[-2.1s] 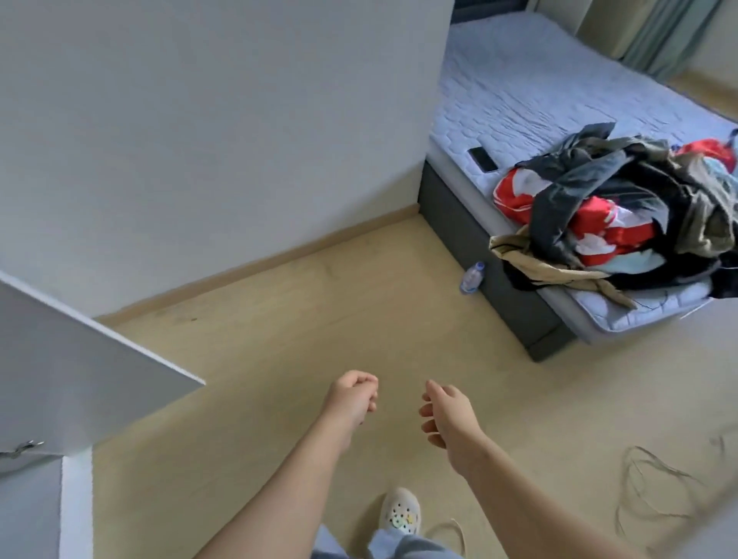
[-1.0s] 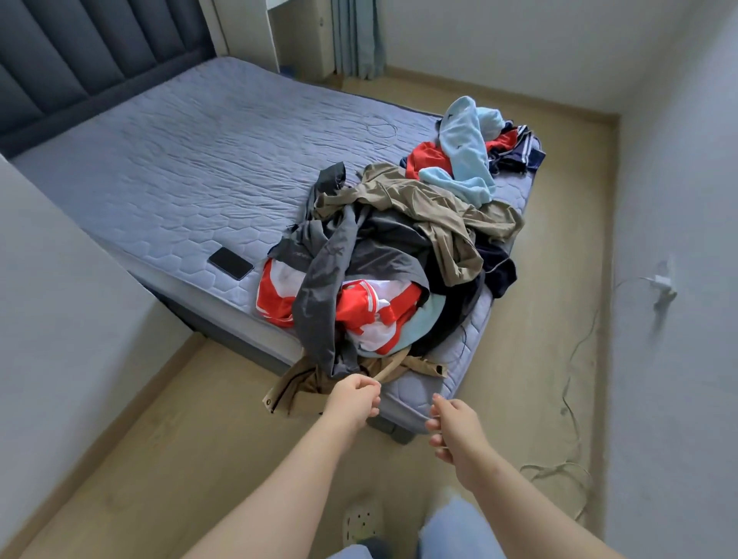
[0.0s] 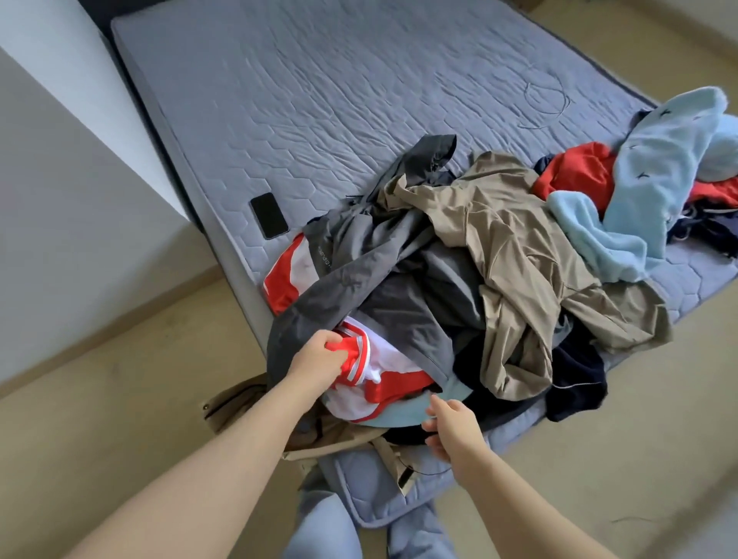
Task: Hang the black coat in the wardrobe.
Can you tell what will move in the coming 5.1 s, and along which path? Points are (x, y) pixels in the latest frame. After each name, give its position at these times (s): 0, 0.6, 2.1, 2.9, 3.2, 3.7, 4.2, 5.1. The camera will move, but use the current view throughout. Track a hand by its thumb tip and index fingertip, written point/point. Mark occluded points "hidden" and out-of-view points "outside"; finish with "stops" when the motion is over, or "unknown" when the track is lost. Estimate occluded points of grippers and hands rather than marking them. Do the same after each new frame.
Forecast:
black coat: (375, 282) (375, 282) (402, 342) (333, 191) (352, 248) (395, 324) (402, 323) (389, 297)
left hand: (339, 344)/(339, 336) (366, 305)/(345, 266) (366, 294)/(379, 309) unknown
right hand: (431, 398)/(426, 413) (427, 368)/(420, 377) (431, 324)/(422, 305) (235, 33)/outside (360, 153)/(340, 140) (413, 326)/(393, 298) (472, 298)/(458, 278) (409, 216)/(400, 221)

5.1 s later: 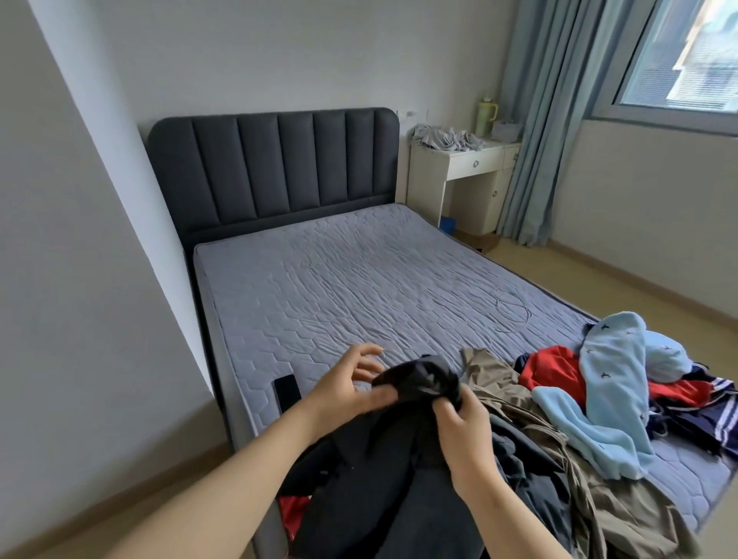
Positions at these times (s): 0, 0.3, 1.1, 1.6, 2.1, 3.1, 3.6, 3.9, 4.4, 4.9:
black coat: (409, 473) (410, 469) (433, 498) (415, 468) (454, 497) (482, 525) (492, 533) (475, 532) (456, 485) (335, 377)
left hand: (401, 391)/(389, 353) (374, 384)/(374, 381) (436, 478)/(424, 372) (404, 325)/(410, 315) (413, 458)/(429, 445) (438, 490)/(459, 448) (438, 466)/(451, 465) (447, 424)/(465, 426) (446, 322)/(461, 329) (250, 190)/(267, 189)
right hand: (437, 399)/(431, 402) (461, 412)/(458, 414) (462, 411)/(445, 404) (411, 448)/(416, 430) (495, 424)/(483, 432) (533, 471)/(506, 484) (546, 475)/(516, 489) (554, 487)/(557, 513) (486, 428)/(474, 412) (389, 283)/(368, 278)

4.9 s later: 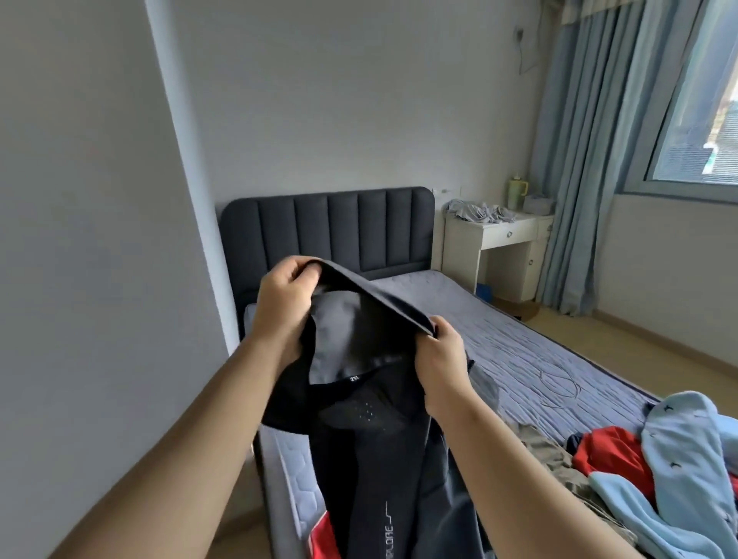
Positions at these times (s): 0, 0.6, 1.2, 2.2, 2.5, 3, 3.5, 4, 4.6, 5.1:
black coat: (375, 421) (154, 436) outside hidden hidden hidden hidden hidden hidden hidden
left hand: (314, 264)/(329, 264) (66, 293)/(40, 303) outside unknown
right hand: (421, 339)/(403, 334) (208, 297)/(184, 303) outside unknown

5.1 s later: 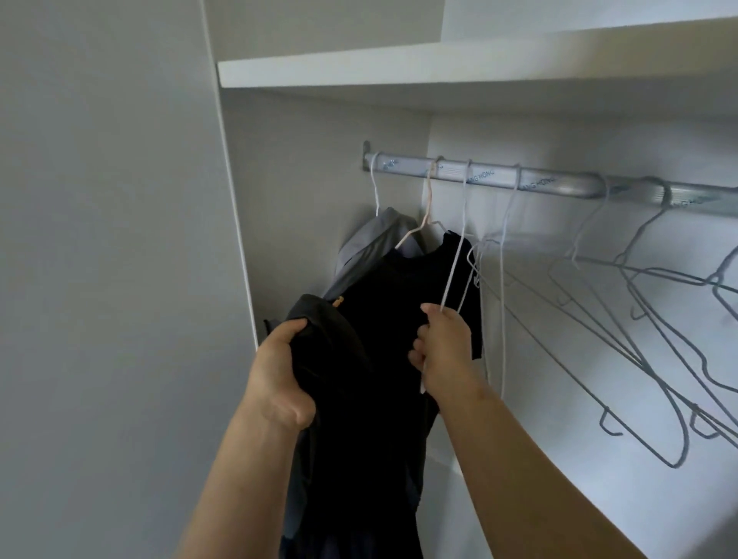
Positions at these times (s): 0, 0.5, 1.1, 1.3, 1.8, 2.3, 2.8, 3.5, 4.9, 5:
black coat: (352, 432) (383, 409) (417, 409) (404, 403) (393, 401) (379, 444) (356, 500) outside outside outside
white wire hanger: (454, 274) (507, 288) (566, 304) (524, 290) (500, 269) (483, 322) (429, 365) (475, 415) outside outside
left hand: (312, 317)/(336, 323) (365, 293)/(384, 296) (406, 295)/(419, 298) (389, 291)/(404, 293) (377, 289)/(389, 293) (373, 315)/(390, 321) (379, 310)/(407, 338) (465, 310)/(485, 349) (611, 426)/(604, 440) (577, 407)/(572, 424)
right hand: (425, 311)/(416, 309) (489, 321)/(477, 318) (551, 342)/(549, 326) (523, 323)/(516, 309) (499, 306)/(491, 290) (457, 396)/(473, 435) (438, 508)/outside outside outside outside

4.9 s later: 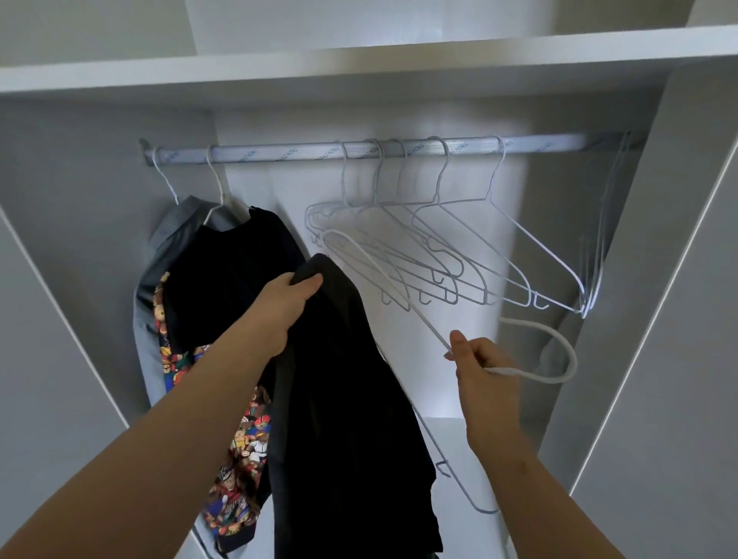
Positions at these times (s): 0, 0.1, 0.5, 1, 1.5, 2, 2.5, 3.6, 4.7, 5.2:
black coat: (352, 426) (338, 420) (299, 407) (345, 393) (390, 400) (405, 386) (367, 362) (343, 414) (374, 419) (373, 431)
white wire hanger: (438, 367) (437, 370) (410, 376) (386, 381) (429, 364) (466, 343) (433, 276) (328, 299) (364, 312) (381, 332)
left hand: (324, 272)/(325, 282) (311, 272)/(310, 281) (273, 257)/(272, 267) (373, 292)/(370, 296) (388, 342)/(382, 304) (438, 307)/(422, 267) (391, 239)/(371, 221) (276, 263)/(282, 256) (322, 311)/(302, 292) (324, 298)/(317, 282)
right hand: (455, 330)/(445, 358) (452, 334)/(449, 363) (434, 350)/(450, 381) (408, 345)/(407, 323) (441, 329)/(444, 338) (467, 294)/(465, 299) (494, 352)/(484, 348) (444, 365)/(442, 378) (412, 341)/(408, 326) (399, 347)/(403, 354)

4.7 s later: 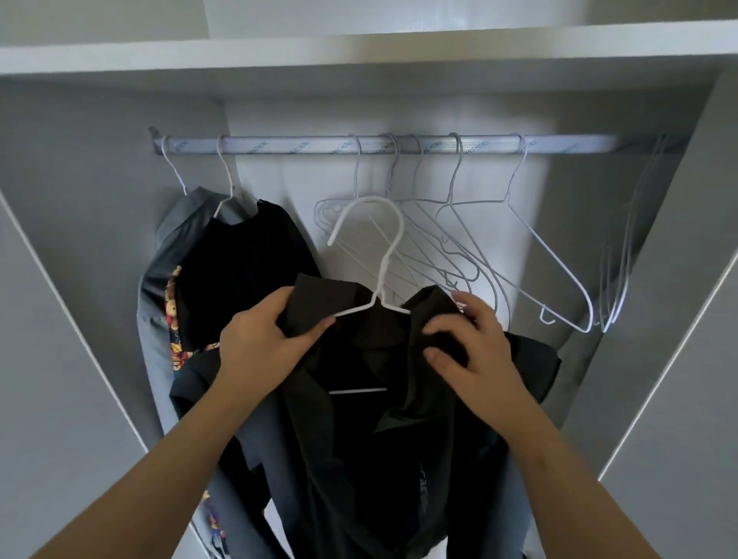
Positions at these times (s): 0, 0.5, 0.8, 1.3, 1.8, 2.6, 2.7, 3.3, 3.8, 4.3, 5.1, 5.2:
black coat: (381, 432) (380, 444) (388, 453) (394, 461) (390, 446) (383, 442) (386, 441) (387, 432) (392, 428) (402, 425) (320, 352) (305, 331)
white wire hanger: (375, 317) (391, 339) (418, 341) (394, 347) (391, 330) (385, 329) (388, 328) (399, 340) (402, 320) (430, 312) (312, 240) (298, 216)
left hand: (329, 314)/(310, 293) (333, 300)/(326, 283) (325, 313)/(319, 313) (381, 364)/(379, 336) (374, 328)/(368, 322) (366, 326)/(365, 324) (372, 328)/(372, 323) (345, 281)/(344, 280) (356, 315)/(332, 315) (380, 310)/(360, 296) (254, 262)/(256, 253) (229, 246)/(232, 235)
right hand: (424, 350)/(421, 334) (410, 356)/(413, 363) (453, 351)/(448, 354) (417, 361)/(426, 351) (500, 296)/(480, 315) (433, 336)/(403, 322) (437, 330)/(408, 318) (410, 310)/(405, 337) (462, 280)/(430, 315) (456, 299)/(471, 351) (322, 283)/(308, 306) (307, 260)/(293, 279)

